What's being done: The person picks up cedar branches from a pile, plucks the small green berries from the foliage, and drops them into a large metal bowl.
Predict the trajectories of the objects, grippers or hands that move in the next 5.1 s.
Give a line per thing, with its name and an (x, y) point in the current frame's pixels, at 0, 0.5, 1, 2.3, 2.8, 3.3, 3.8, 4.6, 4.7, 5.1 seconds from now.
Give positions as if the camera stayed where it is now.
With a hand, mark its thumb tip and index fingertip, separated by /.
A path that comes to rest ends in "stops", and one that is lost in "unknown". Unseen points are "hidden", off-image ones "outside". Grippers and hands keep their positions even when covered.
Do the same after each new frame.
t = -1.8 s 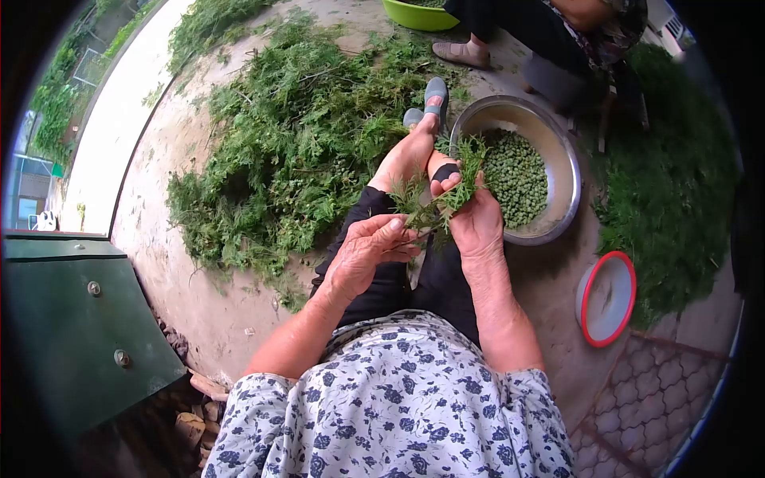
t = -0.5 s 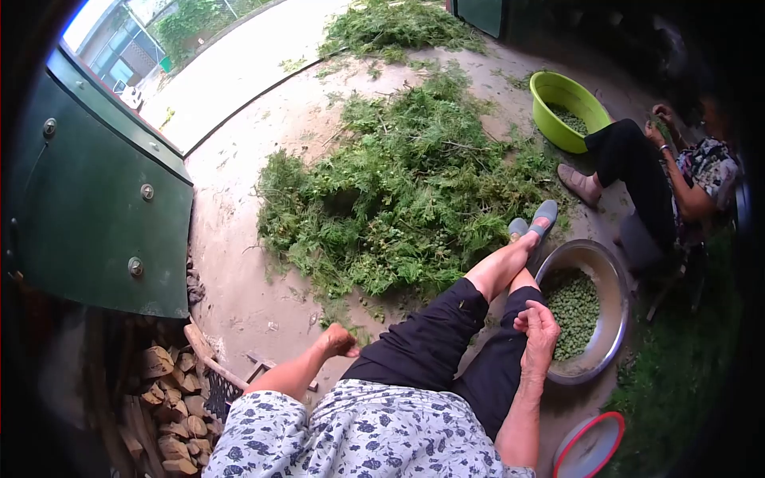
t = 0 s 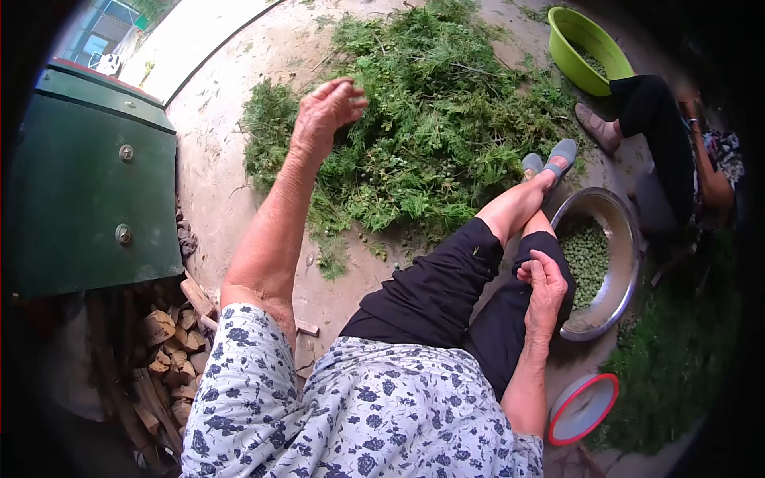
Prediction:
cedar sprig with green berries: hidden (391, 161) (400, 150) (524, 238) (552, 293) (549, 302) (551, 296) (549, 295) stops
left hand: (345, 90)/(351, 86) (403, 187)/(404, 176) (410, 169)/(409, 167) (483, 300)/(483, 288) (517, 294)/(521, 282) (527, 301)/(526, 277) (526, 287)/(524, 286) (518, 311)/(522, 302) (516, 311)/(522, 302) (526, 309)/(529, 299)
right hand: (536, 261)/(533, 253) (521, 250)/(517, 245) (517, 248)/(512, 243) (524, 243)/(516, 248) (536, 300)/(532, 299) (533, 306)/(534, 301) (536, 304)/(536, 296) (535, 301)/(536, 294) (533, 302)/(535, 294) (525, 301)/(524, 298)

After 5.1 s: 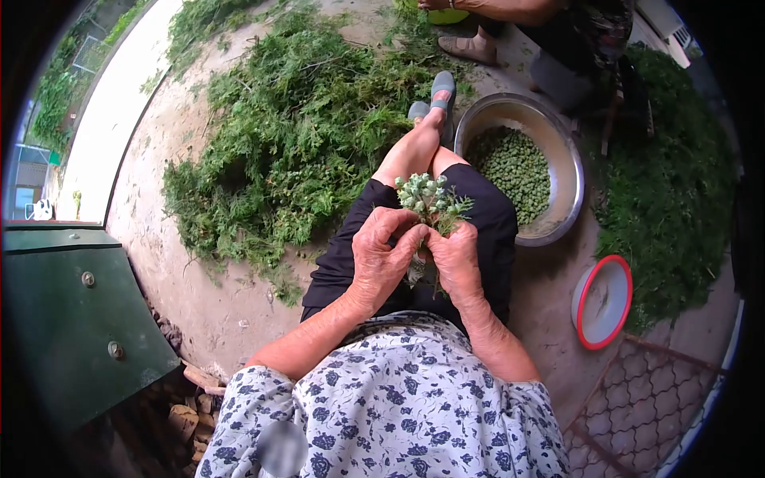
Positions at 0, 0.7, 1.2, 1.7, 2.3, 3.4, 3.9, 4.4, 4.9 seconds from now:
cedar sprig with green berries: (432, 208) (428, 212) (422, 216) (423, 214) (419, 216) (410, 217) (402, 222) (399, 219) (395, 223)
left hand: (418, 229)/(415, 219) (390, 204)/(392, 203) (388, 202)/(390, 205) (396, 214)/(396, 216) (382, 211)/(395, 221) (332, 200)/(340, 197) (382, 220)/(387, 218) (373, 212)/(371, 210) (370, 219)/(365, 207)
right hand: (419, 224)/(418, 222) (419, 226)/(417, 218) (413, 230)/(411, 223) (413, 229)/(409, 220) (416, 231)/(405, 229) (412, 233)/(403, 233) (401, 236)/(395, 236) (387, 239)/(385, 235) (383, 237)/(384, 237)

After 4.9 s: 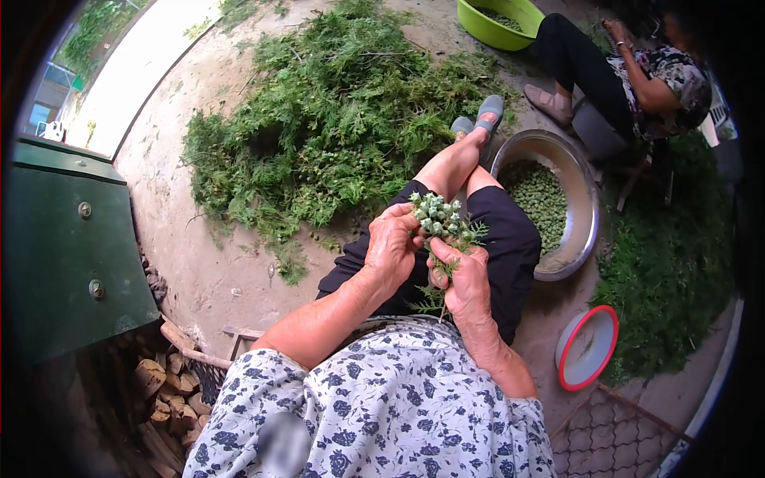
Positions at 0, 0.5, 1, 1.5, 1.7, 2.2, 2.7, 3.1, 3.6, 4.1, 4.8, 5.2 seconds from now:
cedar sprig with green berries: (446, 228) (447, 228) (461, 226) (454, 227) (452, 228) (451, 229) (459, 223) (451, 227) (452, 236) (465, 223) (456, 230) (461, 225)
handful of small green berries: hidden hidden (413, 225) (409, 235) (408, 239) (404, 248) hidden hidden hidden (406, 245) (413, 246) (416, 247)
left hand: (420, 218)/(417, 206) (422, 218)/(419, 207) (408, 206)/(413, 205) (435, 229)/(436, 226) (445, 238)/(442, 233) (425, 234)/(425, 229) (442, 238)/(437, 239) (442, 226)/(434, 229) (437, 247)/(431, 249) (415, 229)/(419, 235) (454, 237)/(449, 228) (436, 229)/(436, 232)
right hand: (435, 239)/(433, 239) (437, 243)/(437, 241) (452, 237)/(450, 238) (450, 240)/(443, 241) (451, 241)/(444, 242) (451, 241)/(441, 238) (456, 237)/(451, 234) (448, 240)/(444, 233) (453, 251)/(443, 252) (465, 235)/(454, 241) (454, 240)/(451, 247) (457, 238)/(455, 239)

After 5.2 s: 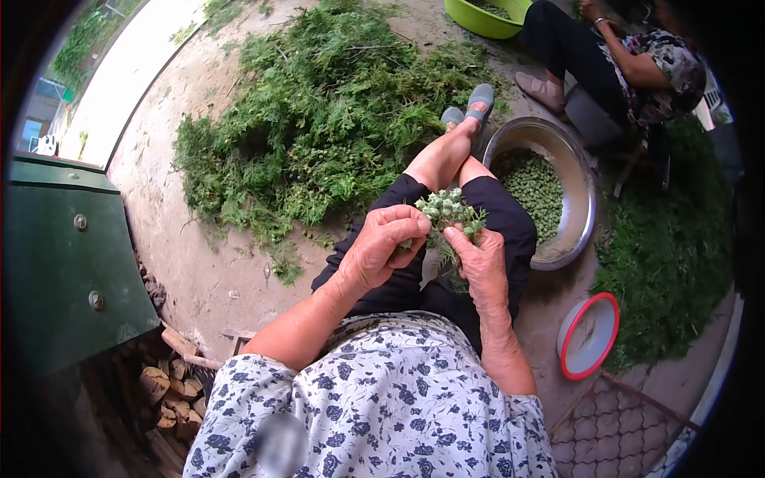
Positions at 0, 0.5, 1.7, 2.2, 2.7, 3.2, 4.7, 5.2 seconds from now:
cedar sprig with green berries: (451, 219) (445, 221) (453, 258) (450, 249) (452, 249) (456, 252) (501, 248) (517, 247)
handful of small green berries: (405, 244) hidden (417, 237) (418, 224) hidden hidden (577, 182) hidden
left hand: (424, 224)/(425, 227) (453, 238)/(450, 222) (445, 260)/(444, 241) (416, 210)/(423, 220) (430, 230)/(436, 224) (438, 256)/(447, 237) (575, 151)/(573, 161) (589, 148)/(586, 161)
right hand: (448, 233)/(446, 233) (443, 238)/(442, 235) (446, 253)/(442, 250) (445, 253)/(447, 250) (456, 255)/(454, 253) (448, 252)/(452, 251) (495, 244)/(490, 247) (510, 238)/(500, 253)

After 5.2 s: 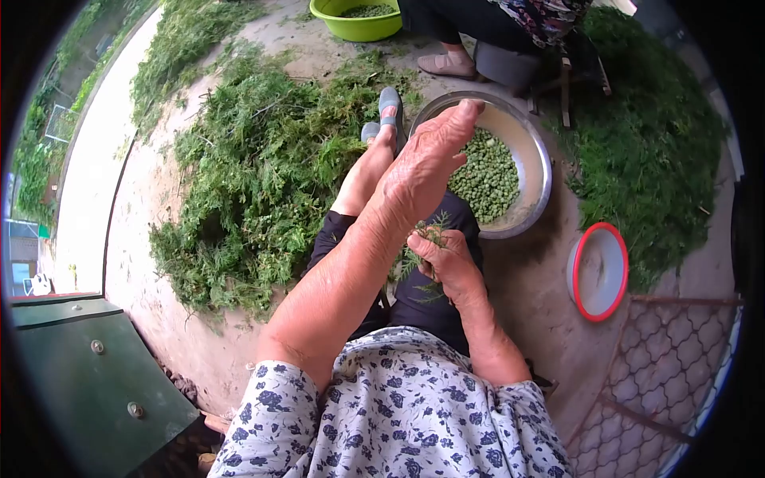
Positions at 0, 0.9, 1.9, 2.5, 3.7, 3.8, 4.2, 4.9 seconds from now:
cedar sprig with green berries: (428, 241) (399, 245) (387, 263) (385, 260) (384, 248) (383, 248) (380, 247) (374, 255)
left hand: (436, 113)/(463, 122) (377, 254)/(377, 218) (354, 237)/(364, 237) (350, 243)/(359, 241) (345, 247)/(347, 234) (344, 246)/(345, 233) (359, 253)/(356, 241) (343, 233)/(348, 245)
right hand: (413, 237)/(417, 253) (392, 251)/(392, 249) (381, 261)/(382, 260) (381, 258)/(383, 259) (381, 245)/(382, 246) (381, 245)/(382, 245) (376, 248)/(375, 252) (368, 252)/(368, 257)

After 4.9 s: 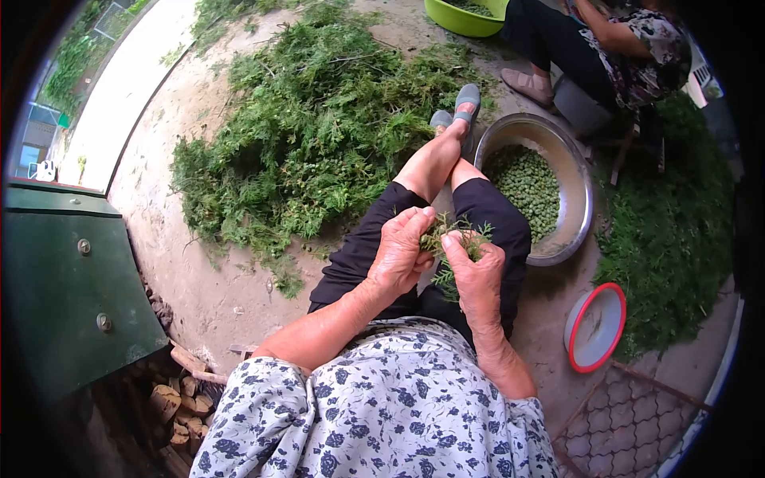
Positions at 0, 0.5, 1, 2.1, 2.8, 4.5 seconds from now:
cedar sprig with green berries: (453, 241) (446, 241) (446, 242) (446, 245) (448, 248) (536, 249)
handful of small green berries: hidden hidden (424, 229) (409, 221) hidden hidden
left hand: (428, 209)/(428, 223) (432, 210)/(430, 223) (426, 205)/(428, 223) (407, 187)/(419, 208) (416, 208)/(423, 219) (566, 151)/(569, 177)
right hand: (449, 237)/(445, 241) (432, 242)/(434, 246) (432, 244)/(436, 248) (443, 255)/(444, 253) (446, 249)/(451, 264) (536, 248)/(522, 254)

